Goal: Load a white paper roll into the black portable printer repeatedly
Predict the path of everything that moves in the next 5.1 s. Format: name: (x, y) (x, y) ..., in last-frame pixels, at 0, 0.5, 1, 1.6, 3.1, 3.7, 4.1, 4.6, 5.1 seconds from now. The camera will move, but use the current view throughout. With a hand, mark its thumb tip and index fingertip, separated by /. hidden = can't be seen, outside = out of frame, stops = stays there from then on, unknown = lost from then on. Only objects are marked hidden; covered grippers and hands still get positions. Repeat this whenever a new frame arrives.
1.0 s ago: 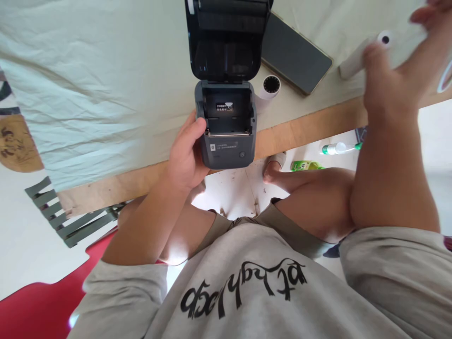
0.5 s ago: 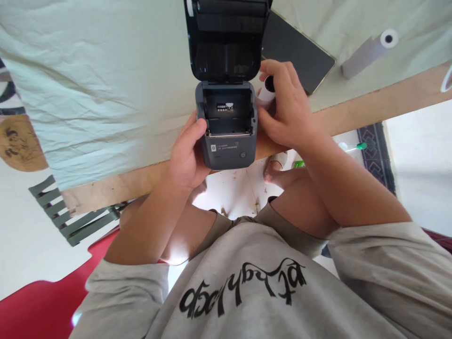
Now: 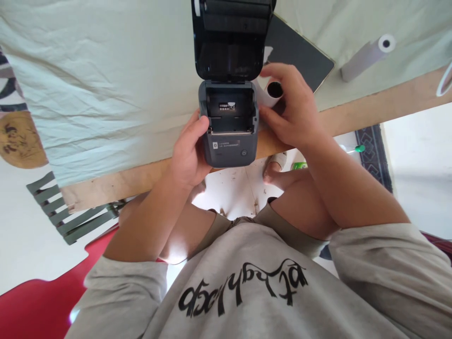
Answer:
black portable printer: (230, 116) (230, 116) (230, 116) (230, 116) (232, 118) (224, 124) stops
short white paper roll: (269, 93) (279, 89) (279, 91) (292, 93) (233, 126) hidden hidden hidden hidden
black smartphone: (299, 53) (299, 53) (299, 53) (299, 53) (299, 53) (299, 53) (281, 45) (287, 51) (292, 57)
left hand: (208, 109)/(223, 116) (204, 107)/(222, 119) (206, 109)/(223, 116) (208, 109)/(222, 115) (227, 135)/(216, 118) (222, 123)/(218, 118) stops
right hand: (259, 114)/(257, 78) (275, 88)/(279, 69) (283, 86)/(281, 72) (287, 85)/(288, 66) (305, 46)/(299, 9) (226, 131)/(224, 81) (279, 82)/(293, 35) (280, 74)/(305, 32) (308, 74)/(313, 47)

